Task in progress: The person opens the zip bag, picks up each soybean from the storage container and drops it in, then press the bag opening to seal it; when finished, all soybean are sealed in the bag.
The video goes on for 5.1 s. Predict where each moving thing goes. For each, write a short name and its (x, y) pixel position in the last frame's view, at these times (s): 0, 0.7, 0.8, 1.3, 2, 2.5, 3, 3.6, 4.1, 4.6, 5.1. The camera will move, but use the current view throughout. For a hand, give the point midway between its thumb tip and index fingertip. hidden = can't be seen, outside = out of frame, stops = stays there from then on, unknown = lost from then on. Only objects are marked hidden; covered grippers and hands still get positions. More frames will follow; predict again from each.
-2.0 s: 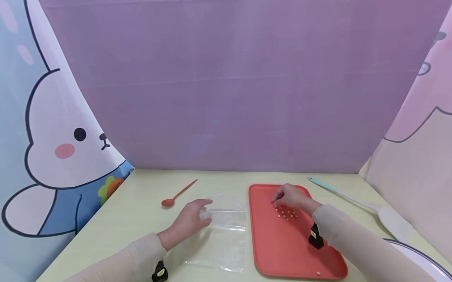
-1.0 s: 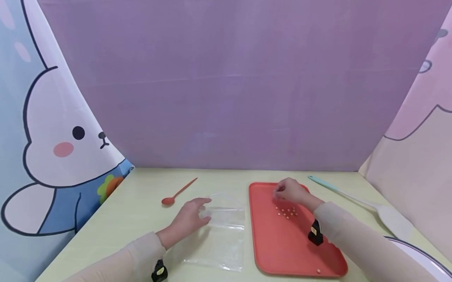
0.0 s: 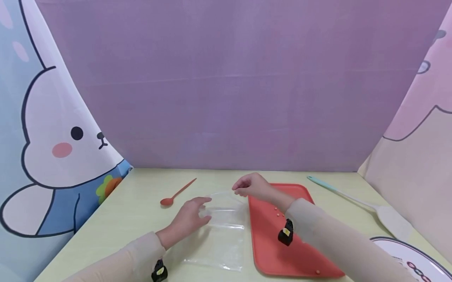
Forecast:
soybean: (276, 209) (276, 209) (276, 209) (276, 209) (276, 209) (277, 208) (260, 196) (233, 194) hidden hidden hidden
right hand: (233, 192) (228, 192) (230, 191) (252, 188) (275, 204) (274, 207) (258, 197) (232, 194) (231, 191) (256, 191) (280, 197)

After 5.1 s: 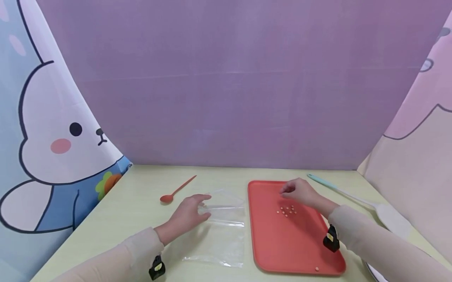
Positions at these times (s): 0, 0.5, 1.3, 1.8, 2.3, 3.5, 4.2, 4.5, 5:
soybean: (292, 206) (292, 206) (291, 203) (275, 188) (250, 187) (231, 190) hidden hidden hidden
right hand: (280, 195) (291, 205) (289, 202) (272, 188) (249, 187) (229, 190) (266, 189) (274, 198) (279, 207)

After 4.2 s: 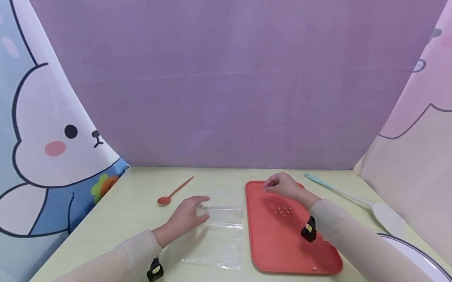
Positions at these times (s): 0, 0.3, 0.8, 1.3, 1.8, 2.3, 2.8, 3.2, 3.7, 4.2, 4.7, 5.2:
soybean: (279, 208) (279, 208) (278, 208) (277, 200) (263, 191) (237, 192) (224, 192) (221, 192) hidden hidden hidden hidden
right hand: (263, 189) (272, 198) (276, 207) (275, 200) (261, 191) (236, 190) (221, 192) (220, 192) (244, 190) (269, 196) (282, 204) (282, 207)

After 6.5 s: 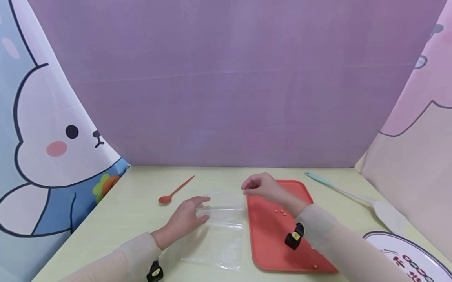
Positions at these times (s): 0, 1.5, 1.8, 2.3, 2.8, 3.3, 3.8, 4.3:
soybean: (276, 211) (276, 211) (276, 210) (274, 207) (261, 195) (234, 194) hidden hidden
right hand: (242, 192) (270, 202) (274, 210) (272, 206) (259, 197) (232, 194) (237, 189) (266, 191)

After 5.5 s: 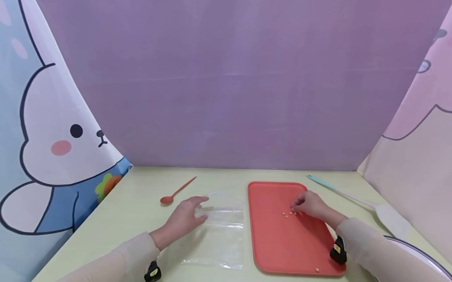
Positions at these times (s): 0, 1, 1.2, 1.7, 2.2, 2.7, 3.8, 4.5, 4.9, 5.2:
soybean: (292, 209) (272, 191) (264, 190) (238, 192) (234, 195) hidden hidden hidden hidden hidden
soybean: (295, 214) (295, 214) (295, 214) (295, 214) (295, 214) (295, 214) (295, 214) (294, 212) (287, 199) (278, 191)
right hand: (291, 210) (270, 191) (261, 191) (236, 193) (232, 196) (255, 197) (292, 214) (294, 211) (285, 199) (275, 192)

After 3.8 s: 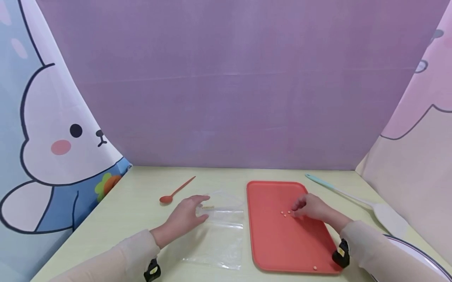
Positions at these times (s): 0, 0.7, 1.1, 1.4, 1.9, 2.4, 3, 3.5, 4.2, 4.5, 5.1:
soybean: (293, 213) (293, 211) (286, 198) (277, 190) (250, 188) (232, 192) hidden hidden hidden hidden hidden
right hand: (291, 213) (293, 210) (284, 198) (274, 191) (248, 187) (229, 191) (248, 188) (268, 193) (287, 208) (287, 214) (288, 210)

